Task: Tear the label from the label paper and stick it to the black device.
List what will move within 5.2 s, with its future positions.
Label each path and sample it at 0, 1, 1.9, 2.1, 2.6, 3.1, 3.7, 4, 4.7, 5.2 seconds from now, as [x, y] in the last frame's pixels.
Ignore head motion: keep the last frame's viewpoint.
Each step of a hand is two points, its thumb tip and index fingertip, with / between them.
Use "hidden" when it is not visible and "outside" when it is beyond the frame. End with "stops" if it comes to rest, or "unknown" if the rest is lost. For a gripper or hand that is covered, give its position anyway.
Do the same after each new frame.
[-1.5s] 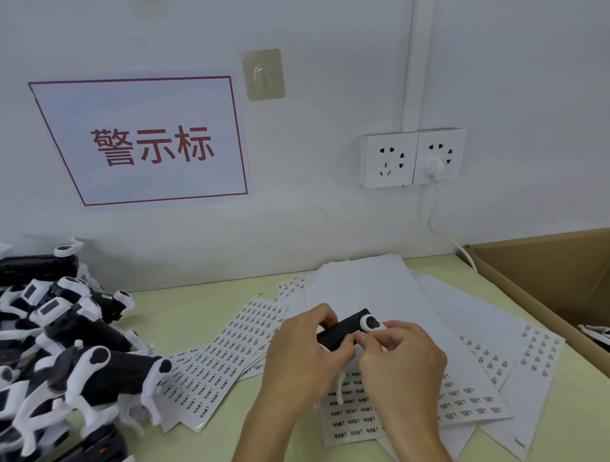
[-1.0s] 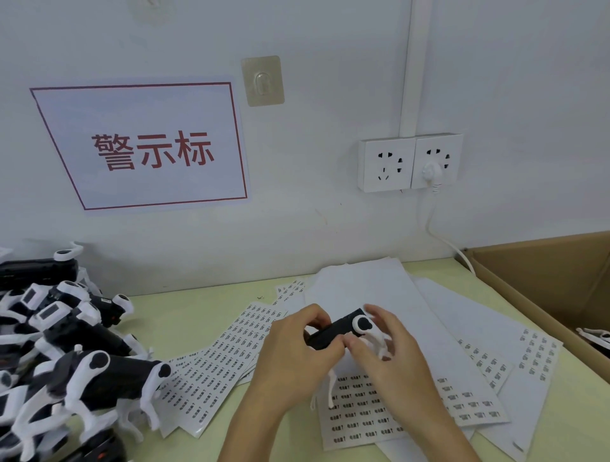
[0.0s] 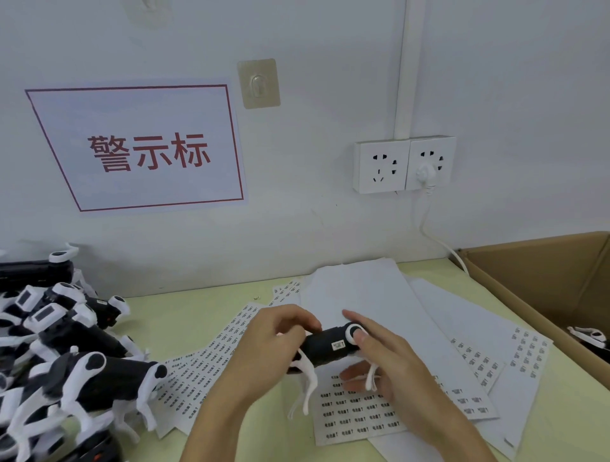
black device with white legs: hidden hidden [133, 266] [249, 266] [310, 339] [314, 315] [350, 331] [347, 327] [260, 317] [260, 318]
large white label sheet: [383, 346] [383, 346] [383, 346] [383, 346] [383, 346] [383, 346] [383, 346] [383, 346] [383, 346] [363, 345]
left hand: [297, 330]/[322, 334] [199, 310]/[208, 313] [138, 258]/[119, 237] [243, 270]/[221, 239] [296, 321]/[257, 294] [320, 311]/[323, 306] [348, 351]/[357, 322] [344, 347]/[348, 323] [260, 305]/[280, 336] [429, 366]/[412, 344]
right hand: [353, 331]/[343, 311] [404, 336]/[388, 328] [406, 322]/[390, 317] [371, 314]/[358, 300] [315, 353]/[317, 329] [314, 349]/[324, 307] [338, 324]/[352, 300] [337, 321]/[355, 293] [430, 330]/[432, 311] [421, 326]/[427, 305]

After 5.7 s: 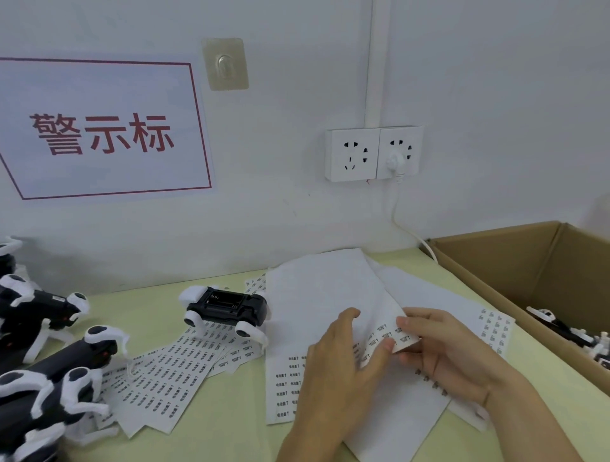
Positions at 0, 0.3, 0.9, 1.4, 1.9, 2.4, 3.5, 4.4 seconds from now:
left hand: [392, 342]/[365, 305] [396, 341]/[373, 322] [392, 348]/[377, 338] [380, 330]/[375, 334] [367, 333]/[365, 344] [369, 336]/[380, 342] [335, 321]/[343, 329] [334, 341]/[336, 331]
right hand: [394, 322]/[377, 328] [388, 327]/[369, 327] [384, 347]/[375, 349] [372, 339]/[371, 349] [374, 350]/[385, 369] [374, 342]/[366, 343] [390, 331]/[388, 349] [332, 313]/[346, 349]

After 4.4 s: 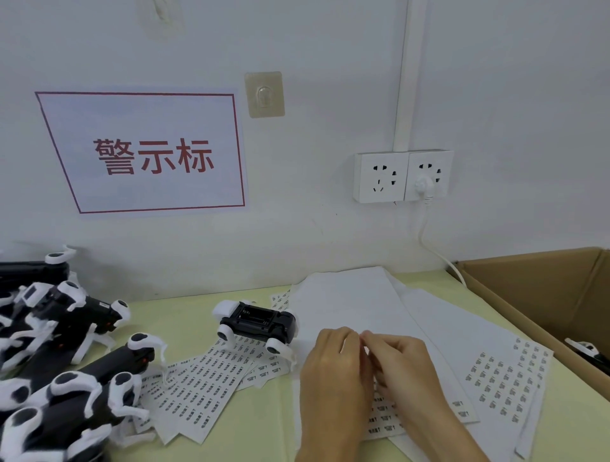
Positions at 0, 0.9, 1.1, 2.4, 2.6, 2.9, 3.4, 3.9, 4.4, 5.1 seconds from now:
black device with white legs: [258, 323] [282, 324] [290, 324] [315, 331] stops
small white label: hidden [360, 333] [356, 334] [330, 340] [334, 342] [333, 343] [329, 339] hidden hidden hidden
left hand: [361, 363]/[363, 354] [264, 315]/[251, 317] [271, 307]/[259, 317] [313, 339]/[324, 330] [318, 344]/[326, 328] [325, 349]/[328, 330] [328, 345]/[326, 332] [329, 336]/[325, 330] stops
right hand: [360, 334]/[374, 372] [366, 331]/[356, 344] [363, 333]/[354, 345] [334, 338]/[326, 350] [338, 339]/[332, 356] [342, 342]/[333, 354] [338, 341]/[332, 352] [335, 338]/[331, 352] [335, 336]/[335, 353] [335, 336]/[332, 346]

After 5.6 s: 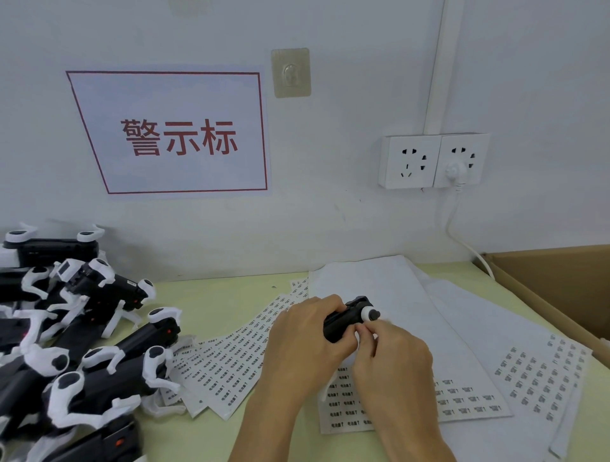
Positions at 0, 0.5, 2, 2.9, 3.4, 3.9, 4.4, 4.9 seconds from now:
black device with white legs: [343, 319] [331, 317] [358, 306] outside hidden hidden hidden hidden
black device with white legs: [145, 340] [145, 340] [145, 340] [145, 340] [144, 341] [202, 279] [367, 317] [354, 311]
left hand: [355, 322]/[348, 322] [343, 322]/[340, 320] [320, 292]/[320, 282] [282, 293]/[292, 292] [178, 331]/[155, 323] [214, 297]/[217, 271] [364, 323]/[374, 281] [331, 294]/[329, 294]
right hand: [362, 327]/[360, 348] [344, 320]/[341, 358] [389, 312]/[382, 304] [512, 303]/[476, 300] [434, 320]/[415, 317] [430, 309]/[420, 295] [379, 314]/[367, 310] [390, 300]/[369, 299]

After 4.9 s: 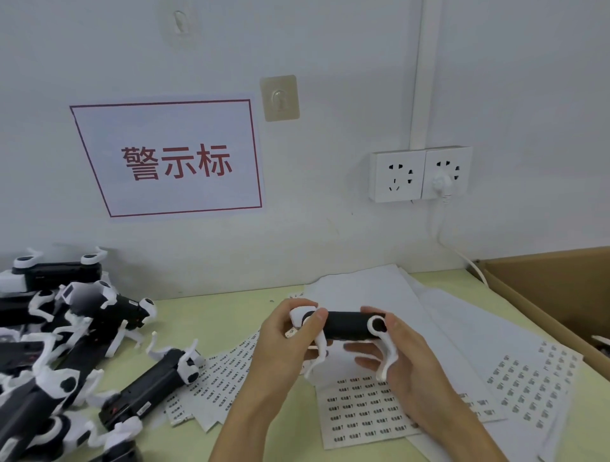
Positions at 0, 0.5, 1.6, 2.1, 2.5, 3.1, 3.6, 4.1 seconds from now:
black device with white legs: [345, 325] [259, 320] stops
large white label sheet: [388, 352] [388, 352] [378, 343] [374, 340] [371, 343] [372, 344] [382, 350] [382, 350]
left hand: [322, 309]/[321, 309] [251, 330]/[244, 311] [424, 369]/[408, 360] [422, 343]/[418, 349] [401, 352]/[412, 363] [386, 348]/[392, 357] [336, 324]/[342, 331] [358, 353]/[356, 348]
right hand: [379, 313]/[361, 312] [470, 333]/[460, 321] [424, 371]/[421, 366] [414, 354]/[409, 350] [410, 353]/[409, 358] [413, 350]/[412, 352] [402, 333]/[379, 330] [362, 349]/[337, 342]

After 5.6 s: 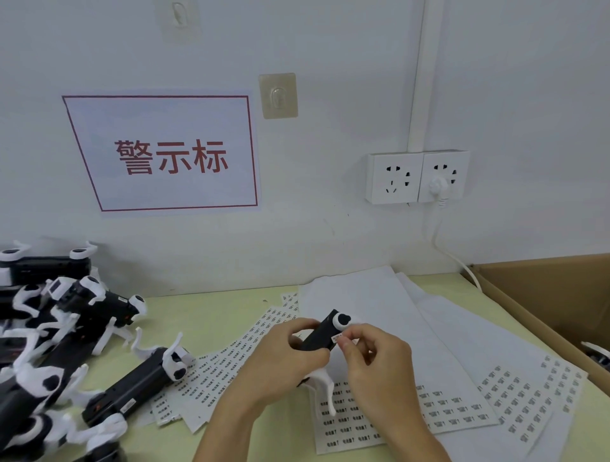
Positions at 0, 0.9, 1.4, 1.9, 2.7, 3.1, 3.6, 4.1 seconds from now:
black device with white legs: [317, 338] [317, 329] [318, 329] [317, 328] [321, 330] [317, 327] [319, 328] [294, 329]
small white label: [336, 338] [336, 334] [336, 335] hidden hidden hidden hidden [309, 321]
left hand: [328, 351]/[335, 324] [339, 334]/[345, 310] [336, 334]/[347, 313] [334, 333]/[346, 311] [339, 336]/[353, 313] [333, 335]/[349, 308] [327, 348]/[348, 306] [299, 338]/[322, 305]
right hand: [336, 337]/[334, 348] [338, 336]/[333, 352] [338, 337]/[332, 351] [338, 339]/[331, 346] [339, 333]/[338, 349] [336, 329]/[322, 347] [336, 327]/[323, 344] [351, 324]/[347, 342]

